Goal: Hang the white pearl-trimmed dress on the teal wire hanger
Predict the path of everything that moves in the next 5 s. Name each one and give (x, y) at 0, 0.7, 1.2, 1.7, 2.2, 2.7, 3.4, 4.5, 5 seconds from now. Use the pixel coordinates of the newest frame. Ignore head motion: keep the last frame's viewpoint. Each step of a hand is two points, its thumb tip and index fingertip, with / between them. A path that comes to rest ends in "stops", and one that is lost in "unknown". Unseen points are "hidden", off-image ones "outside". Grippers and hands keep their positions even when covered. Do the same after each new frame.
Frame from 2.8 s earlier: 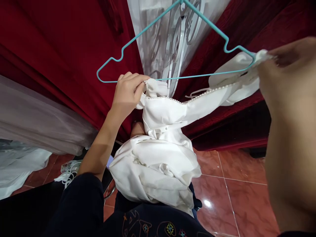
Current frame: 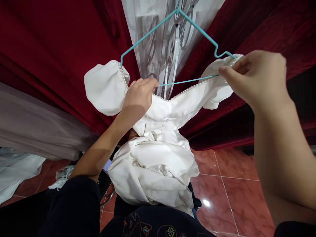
white pearl-trimmed dress: (161, 140) (160, 141) (160, 140) (161, 145) (162, 140) (161, 139) (158, 146) (158, 144) (162, 140)
teal wire hanger: (176, 55) (176, 53) (181, 54) (179, 55) (179, 54) (174, 54) (186, 56) (185, 54) (177, 56)
left hand: (149, 88)/(158, 89) (151, 86)/(162, 86) (127, 67)/(120, 66) (122, 105)/(129, 107) (146, 90)/(153, 88) (137, 88)/(145, 87) (140, 102)/(150, 98) (159, 87)/(169, 74) (150, 91)/(167, 84)
right hand: (224, 73)/(234, 75) (174, 98)/(169, 87) (175, 89)/(169, 83) (173, 90)/(167, 85) (198, 75)/(210, 58) (253, 61)/(250, 53) (194, 90)/(184, 87) (190, 90)/(181, 86) (255, 81)/(268, 72)

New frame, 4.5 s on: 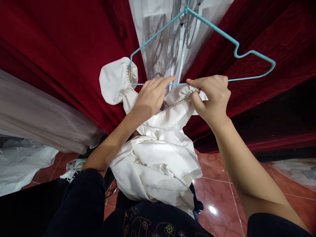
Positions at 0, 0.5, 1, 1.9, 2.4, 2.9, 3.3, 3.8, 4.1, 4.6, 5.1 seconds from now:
teal wire hanger: (190, 54) (181, 56) (178, 56) (179, 58) (181, 57) (183, 55) (184, 53) (181, 55) (188, 53) (191, 52) (192, 54)
left hand: (162, 87)/(172, 74) (153, 91)/(171, 83) (151, 93)/(170, 83) (96, 68)/(90, 61) (141, 106)/(148, 107) (148, 91)/(156, 89) (148, 90)/(157, 90) (144, 91)/(153, 90) (147, 90)/(156, 89) (147, 89)/(158, 86) (112, 83)/(110, 80)
right hand: (194, 90)/(185, 86) (267, 81)/(283, 71) (209, 64)/(215, 54) (172, 89)/(172, 91) (173, 87)/(175, 92) (202, 79)/(210, 67) unknown

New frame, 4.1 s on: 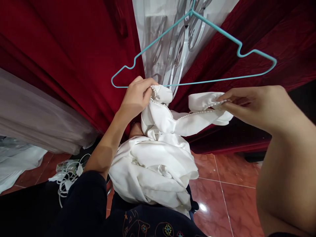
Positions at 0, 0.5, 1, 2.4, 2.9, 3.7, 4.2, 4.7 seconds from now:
teal wire hanger: (192, 55) (194, 55) (195, 57) (189, 56) (182, 58) (184, 57) stops
left hand: (148, 90)/(157, 90) (148, 89)/(160, 87) (111, 81)/(109, 78) (158, 92)/(176, 90) (152, 92)/(168, 89) (158, 92)/(170, 91) (105, 62)/(110, 60) (145, 103)/(155, 107)
right hand: (221, 107)/(217, 102) (199, 87)/(197, 85) (202, 88)/(198, 86) unknown

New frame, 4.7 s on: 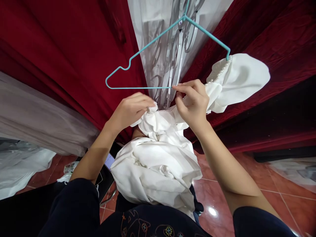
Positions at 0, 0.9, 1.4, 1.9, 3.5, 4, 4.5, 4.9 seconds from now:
teal wire hanger: (182, 61) (176, 58) (188, 57) (189, 59) (182, 59) (184, 57) (186, 59) (182, 58)
left hand: (145, 104)/(154, 108) (141, 91)/(151, 89) (145, 93)/(155, 89) (109, 80)/(109, 84) (163, 94)/(167, 90) (139, 79)/(146, 68) (115, 84)/(112, 84) (140, 104)/(145, 106)

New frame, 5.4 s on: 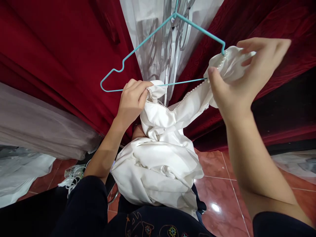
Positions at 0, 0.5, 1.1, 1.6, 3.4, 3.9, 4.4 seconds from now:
white pearl-trimmed dress: (164, 142) (164, 140) (161, 144) (159, 146) (161, 142) stops
teal wire hanger: (175, 55) (172, 56) (183, 55) (186, 56) (174, 56) (173, 58) (172, 59)
left hand: (147, 91)/(153, 91) (142, 90)/(149, 90) (148, 92)/(154, 89) (122, 97)/(122, 99) (149, 92)/(165, 89) (147, 92)/(162, 90) (150, 92)/(163, 92)
right hand: (206, 74)/(228, 53) (257, 57)/(255, 46) (192, 83)/(186, 84) (192, 87)/(188, 87) unknown

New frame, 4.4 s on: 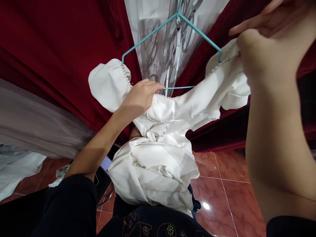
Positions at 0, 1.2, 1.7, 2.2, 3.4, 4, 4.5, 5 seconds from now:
teal wire hanger: (176, 58) (181, 57) (182, 55) (175, 54) (187, 55) (187, 58) (183, 57) (177, 59)
left hand: (152, 91)/(164, 91) (113, 94)/(118, 96) (141, 90)/(148, 87) (133, 88)/(141, 87) (88, 68)/(95, 68) (122, 43)/(118, 48) (161, 85)/(170, 80) (152, 89)/(166, 87)

